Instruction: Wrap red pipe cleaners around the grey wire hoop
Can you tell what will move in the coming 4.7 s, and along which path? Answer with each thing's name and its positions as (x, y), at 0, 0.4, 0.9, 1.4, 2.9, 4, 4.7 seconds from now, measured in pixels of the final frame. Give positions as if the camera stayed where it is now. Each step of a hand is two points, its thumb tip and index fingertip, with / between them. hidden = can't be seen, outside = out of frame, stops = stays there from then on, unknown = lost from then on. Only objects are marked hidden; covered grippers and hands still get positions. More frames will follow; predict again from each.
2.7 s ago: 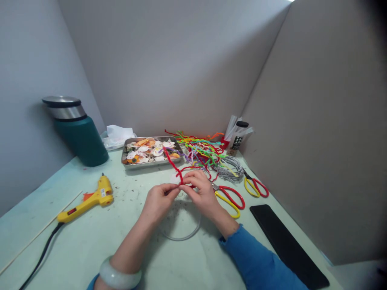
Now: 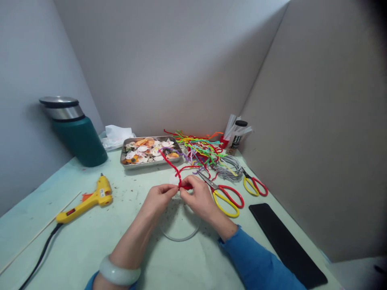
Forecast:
grey wire hoop: (179, 240) (179, 241) (178, 244) (176, 243) (182, 240) (181, 243) (182, 249)
red pipe cleaner: (180, 179) (178, 182) (170, 189) (175, 188) (178, 202) (181, 200) (186, 193)
right hand: (183, 189)/(182, 189) (183, 190)/(179, 191) (183, 193)/(174, 192) (183, 190)/(178, 193) (178, 199)/(173, 201) (176, 197)/(176, 196) (184, 188)/(181, 188)

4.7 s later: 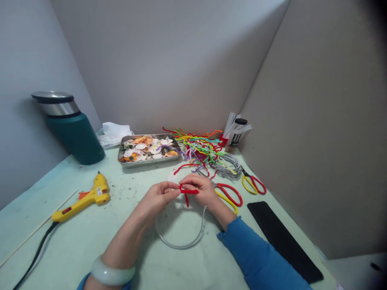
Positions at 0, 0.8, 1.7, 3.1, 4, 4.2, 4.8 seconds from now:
grey wire hoop: (180, 247) (183, 243) (182, 240) (183, 237) (180, 238) (179, 251) (176, 254)
red pipe cleaner: (185, 192) (179, 186) (176, 184) (176, 181) (176, 182) (182, 187) (187, 183)
left hand: (183, 190)/(181, 190) (180, 185)/(172, 190) (180, 184)/(174, 186) (179, 185)/(177, 185) (177, 184)/(179, 186) (183, 191)/(183, 197) (182, 196)/(183, 198)
right hand: (183, 186)/(180, 186) (178, 191)/(180, 187) (178, 188)/(180, 186) (179, 185)/(181, 186) (181, 184)/(180, 183) (186, 179)/(183, 187) (182, 188)/(190, 192)

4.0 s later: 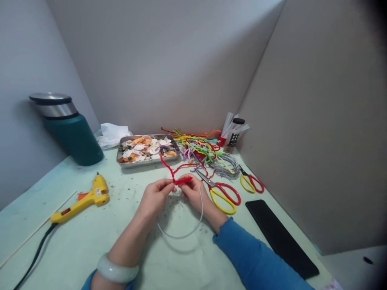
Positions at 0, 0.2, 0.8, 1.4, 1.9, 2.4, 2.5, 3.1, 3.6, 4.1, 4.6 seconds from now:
grey wire hoop: (179, 237) (177, 250) (174, 253) (172, 245) (174, 247) (174, 249) (174, 249) (176, 248) (175, 240) (175, 244) (174, 246)
red pipe cleaner: (175, 181) (180, 187) (185, 183) (182, 183) (182, 181) (183, 180) (184, 180) (183, 178) (176, 181) (176, 181) (174, 178)
left hand: (176, 184)/(177, 186) (181, 190)/(181, 197) (181, 196)/(182, 197) (174, 191)/(177, 192) (177, 192)/(180, 192) (177, 194)/(181, 193) (177, 193)/(181, 194) (180, 193)/(181, 192) (176, 187)/(177, 188) (176, 189)/(175, 188) (176, 186)/(174, 190)
right hand: (179, 183)/(179, 182) (184, 178)/(181, 187) (181, 187)/(188, 192) (174, 193)/(177, 196) (177, 189)/(180, 193) (179, 185)/(183, 192) (179, 185)/(183, 192) (179, 185)/(184, 192) (179, 190)/(179, 188) (178, 191)/(178, 191) (176, 192)/(178, 193)

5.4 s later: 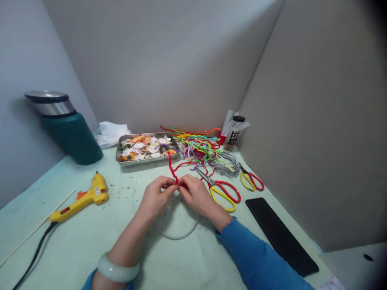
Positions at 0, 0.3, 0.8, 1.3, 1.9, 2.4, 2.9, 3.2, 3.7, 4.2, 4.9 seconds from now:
grey wire hoop: (177, 238) (175, 239) (174, 240) (174, 233) (176, 229) (173, 223) (173, 225) (174, 239) (173, 249) (174, 242) (172, 230)
red pipe cleaner: (176, 178) (174, 177) (172, 177) (168, 178) (166, 177) (165, 176) (165, 176) (167, 181) (170, 186) (168, 183) (166, 179)
left hand: (176, 186)/(176, 187) (175, 184)/(175, 186) (175, 185)/(174, 185) (175, 181)/(173, 183) (173, 180)/(172, 182) (172, 179)/(171, 180) (174, 180)/(171, 182) (175, 184)/(173, 188) (178, 189)/(172, 194) (175, 185)/(171, 188) (174, 181)/(171, 184)
right hand: (179, 187)/(179, 189) (178, 189)/(177, 189) (180, 189)/(179, 190) (181, 182)/(182, 173) (184, 178)/(184, 177) (187, 177)/(184, 177) (186, 178)/(185, 177) (188, 190)/(190, 183) (190, 199)/(193, 192) (188, 190)/(190, 184) (188, 181)/(186, 182)

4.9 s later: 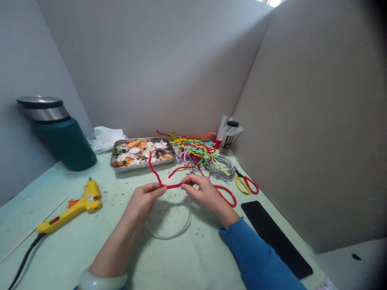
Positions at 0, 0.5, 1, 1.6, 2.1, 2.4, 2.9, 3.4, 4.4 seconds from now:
grey wire hoop: (168, 238) (168, 234) (169, 233) (169, 261) (171, 250) (170, 252) (170, 252) (169, 246) (170, 259)
red pipe cleaner: (161, 184) (164, 183) (162, 182) (166, 190) (162, 187) (163, 186) (163, 186) (162, 185) (174, 188)
left hand: (170, 186)/(167, 190) (171, 186)/(169, 189) (170, 185)/(166, 189) (173, 193)/(168, 198) (170, 189)/(166, 193) (170, 189)/(165, 193) (170, 189)/(165, 192) (171, 187)/(166, 190) (178, 198)/(178, 203)
right hand: (184, 186)/(182, 187) (186, 185)/(183, 187) (185, 180)/(181, 182) (187, 196)/(188, 194) (186, 190)/(183, 185) (184, 187)/(183, 186) (184, 184)/(182, 185) (183, 183)/(182, 184) (177, 195)/(177, 197)

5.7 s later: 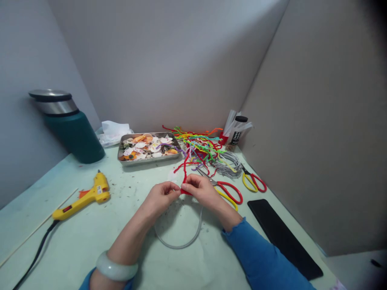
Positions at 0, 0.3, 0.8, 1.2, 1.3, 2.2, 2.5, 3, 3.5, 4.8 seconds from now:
grey wire hoop: (178, 247) (178, 249) (176, 244) (176, 245) (177, 245) (177, 244) (178, 247) (177, 245) (177, 242) (183, 239)
red pipe cleaner: (184, 180) (181, 181) (178, 183) (175, 180) (174, 181) (177, 184) (182, 182) (177, 182) (166, 191) (177, 199)
left hand: (184, 191)/(180, 193) (184, 192)/(183, 194) (180, 188)/(178, 190) (180, 184)/(176, 192) (178, 183)/(174, 192) (180, 190)/(178, 192) (181, 192)/(183, 193) (180, 191)/(181, 193) (179, 191)/(179, 192) (183, 186)/(184, 186)
right hand: (182, 186)/(186, 189) (181, 186)/(183, 190) (183, 191)/(182, 190) (181, 191)/(181, 192) (181, 191)/(181, 191) (184, 183)/(180, 183) (182, 186)/(182, 188) (180, 188)/(180, 191) (177, 194)/(173, 190) (178, 197)/(176, 196)

